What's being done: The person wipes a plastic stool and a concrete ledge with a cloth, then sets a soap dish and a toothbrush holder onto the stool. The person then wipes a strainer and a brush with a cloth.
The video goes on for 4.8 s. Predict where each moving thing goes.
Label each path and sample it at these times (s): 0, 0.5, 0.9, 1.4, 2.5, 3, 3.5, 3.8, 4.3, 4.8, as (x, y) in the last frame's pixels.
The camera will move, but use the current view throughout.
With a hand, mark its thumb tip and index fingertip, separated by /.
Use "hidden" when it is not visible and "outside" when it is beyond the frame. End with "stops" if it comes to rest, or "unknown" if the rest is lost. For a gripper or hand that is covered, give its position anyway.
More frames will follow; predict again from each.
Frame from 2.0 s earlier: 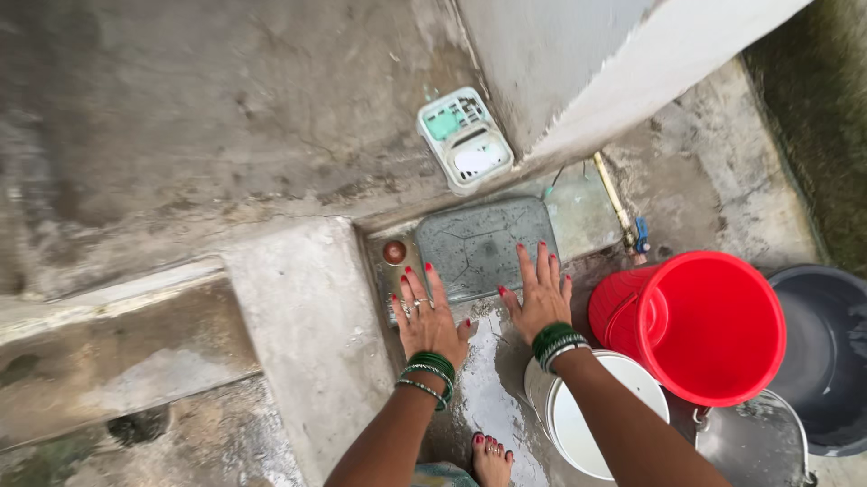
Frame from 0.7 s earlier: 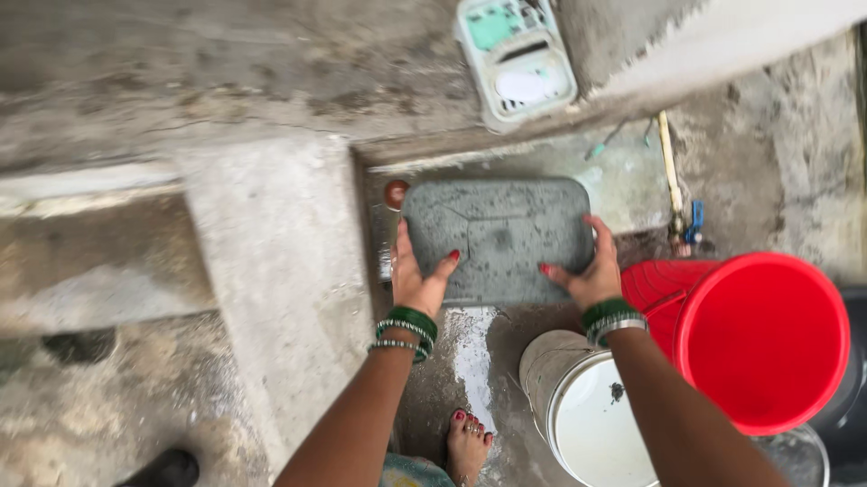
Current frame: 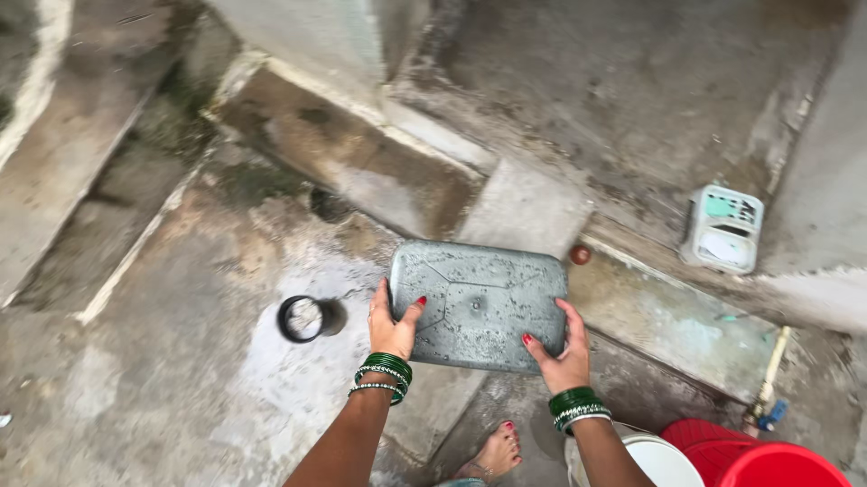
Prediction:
grey plastic stool: (478, 306) (312, 354) (202, 340) (204, 272) (332, 177) (376, 171) (379, 125) stops
small black plastic tub: (310, 318) (310, 318) (310, 318) (310, 318) (310, 318) (310, 318) (310, 318) (310, 318) (316, 312) (327, 304)
white cloth: (303, 318) (303, 318) (303, 318) (303, 318) (303, 318) (303, 318) (303, 318) (303, 318) (303, 318) (321, 302)
left hand: (418, 305)/(381, 281) (240, 372)/(219, 350) (133, 363)/(126, 352) (144, 295)/(141, 291) (293, 172)/(283, 157) (337, 159)/(322, 132) (333, 245)/(324, 209) (321, 262)/(306, 228) (310, 312)/(298, 285) (316, 318)/(311, 299)
right hand: (527, 341)/(555, 301) (370, 367)/(392, 323) (257, 344)/(266, 302) (255, 274)/(262, 243) (364, 200)/(376, 183) (399, 202)/(404, 187) (327, 298)/(336, 271) (323, 300)/(331, 274) (327, 320)/(344, 297) (338, 320)/(350, 294)

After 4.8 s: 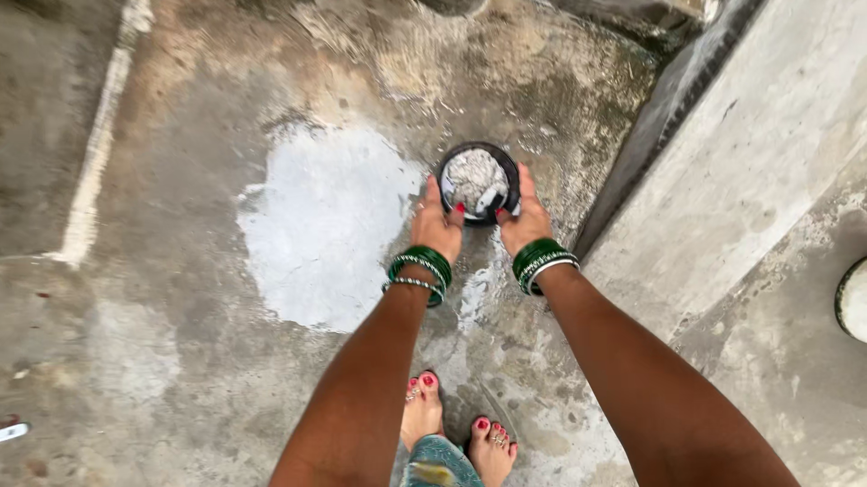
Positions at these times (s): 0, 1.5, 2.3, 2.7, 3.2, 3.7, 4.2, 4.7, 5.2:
small black plastic tub: (477, 184) (605, 40) outside stops
white cloth: (475, 180) (600, 36) outside outside outside outside outside outside outside
left hand: (455, 213)/(428, 184) (567, 62)/(560, 18) outside outside outside outside outside outside outside
right hand: (501, 209)/(523, 156) (636, 68)/(657, 14) (581, 26)/outside outside (593, 3)/outside outside outside outside outside

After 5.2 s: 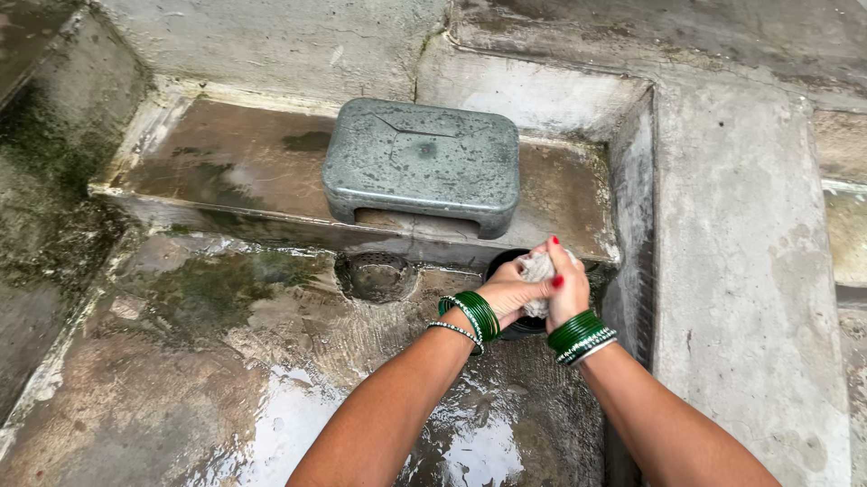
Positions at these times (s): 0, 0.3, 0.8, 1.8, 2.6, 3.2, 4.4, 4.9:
white cloth: (539, 277) (536, 274) (547, 273) hidden (473, 137) (431, 144) (461, 115) (378, 120)
left hand: (560, 278)/(559, 262) (565, 293)/(551, 280) (568, 281)/(541, 270) (535, 263)/(536, 268) (496, 194)/(449, 114) (338, 152)/(314, 136) (321, 152)/(316, 135) (320, 153)/(316, 138)
right hand: (556, 243)/(539, 255) (542, 233)/(525, 222) (558, 210)/(550, 252) (579, 193)/(561, 236) (454, 141)/(482, 98) (433, 162)/(424, 140) (447, 151)/(464, 131) (404, 150)/(383, 120)

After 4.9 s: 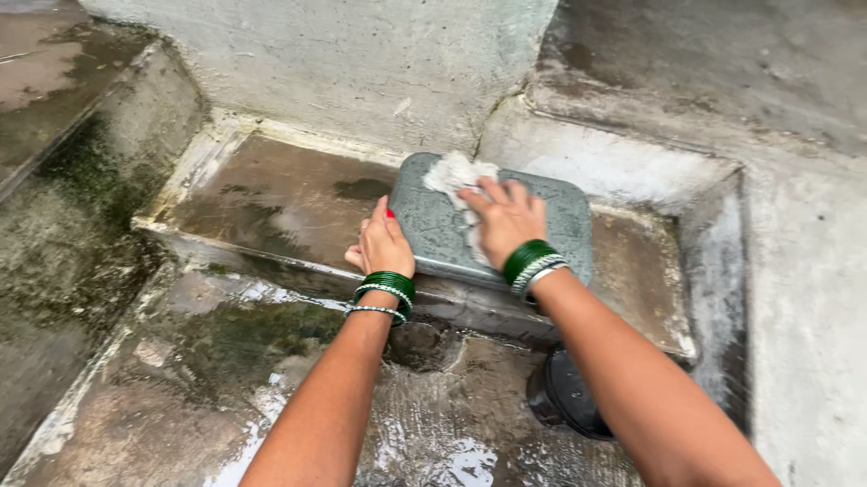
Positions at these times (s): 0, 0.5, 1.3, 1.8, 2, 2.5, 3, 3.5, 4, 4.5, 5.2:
grey plastic stool: (490, 223) (497, 223) (575, 229) (581, 227) (583, 226) (577, 228) (583, 229) (575, 224) (582, 231) (555, 226) (546, 222)
white cloth: (461, 189) (564, 214) (644, 222) (487, 186) (524, 198) (583, 213) (539, 178) (652, 213) (518, 205) (555, 212) (549, 185)
left hand: (390, 218)/(385, 200) (400, 219)/(392, 199) (498, 225)/(475, 201) (479, 215)/(474, 204) (479, 218)/(471, 199) (485, 223)/(474, 198) (484, 222)/(476, 201) (485, 219)/(476, 199) (484, 221)/(474, 199) (461, 217)/(454, 196) (456, 211)/(451, 193)
right hand: (487, 224)/(465, 190) (563, 229)/(557, 208) (656, 229)/(660, 202) (503, 206)/(485, 181) (538, 233)/(527, 205) (581, 246)/(575, 222) (565, 204)/(545, 166) (655, 231)/(662, 213) (518, 237)/(507, 206) (556, 236)/(549, 208) (581, 200)/(560, 166)

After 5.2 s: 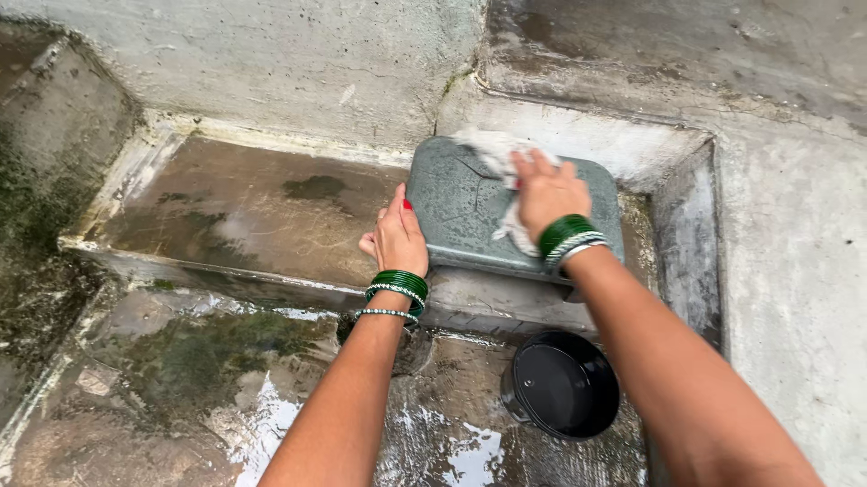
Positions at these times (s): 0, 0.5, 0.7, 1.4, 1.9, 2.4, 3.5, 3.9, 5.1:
grey plastic stool: (507, 211) (515, 209) (522, 211) (513, 207) (525, 212) (512, 208) (506, 208) (519, 212) (514, 202)
white cloth: (504, 173) (529, 194) (439, 182) (566, 205) (451, 174) (573, 190) (568, 196) (414, 184) (543, 215)
right hand: (538, 188)/(515, 153) (521, 220)/(528, 183) (435, 227)/(431, 186) (573, 233)/(569, 203) (471, 185)/(446, 153) (592, 203)/(585, 173) (577, 220)/(583, 182) (425, 216)/(408, 185) (528, 245)/(546, 228)

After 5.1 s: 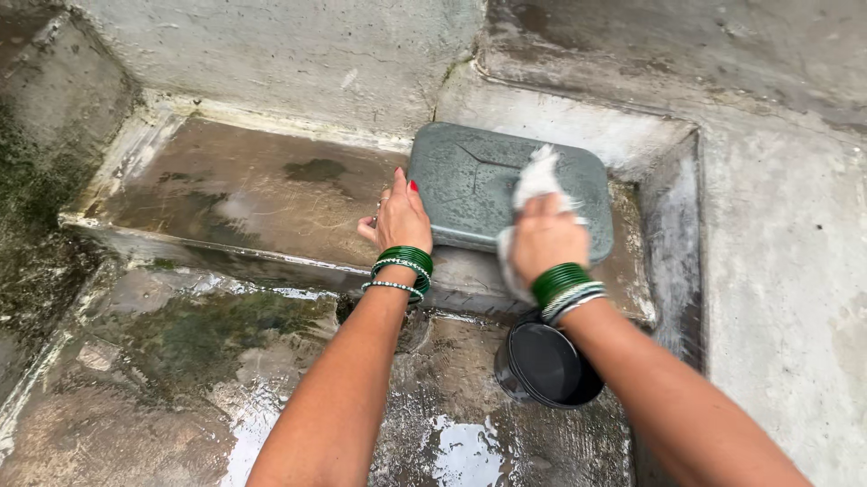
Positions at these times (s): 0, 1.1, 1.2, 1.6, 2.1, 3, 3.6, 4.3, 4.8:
grey plastic stool: (507, 189) (535, 189) stops
white cloth: (539, 196) (430, 269) (399, 247) (354, 212) (343, 102) (215, 140) (244, 209) (247, 181) (304, 141)
left hand: (410, 193)/(398, 172) (429, 304)/(388, 205) (412, 288)/(353, 188) (306, 206)/(310, 187) (265, 140)/(253, 113) (133, 253)/(106, 199) (141, 252)/(94, 199) (206, 228)/(179, 187) (216, 232)/(199, 207)
right hand: (524, 224)/(541, 209) (437, 222)/(439, 199) (408, 200)/(410, 193) (376, 134)/(381, 129) (405, 67)/(411, 79) (219, 168)/(195, 133) (292, 219)/(258, 224) (257, 210)/(217, 181) (315, 160)/(306, 129)

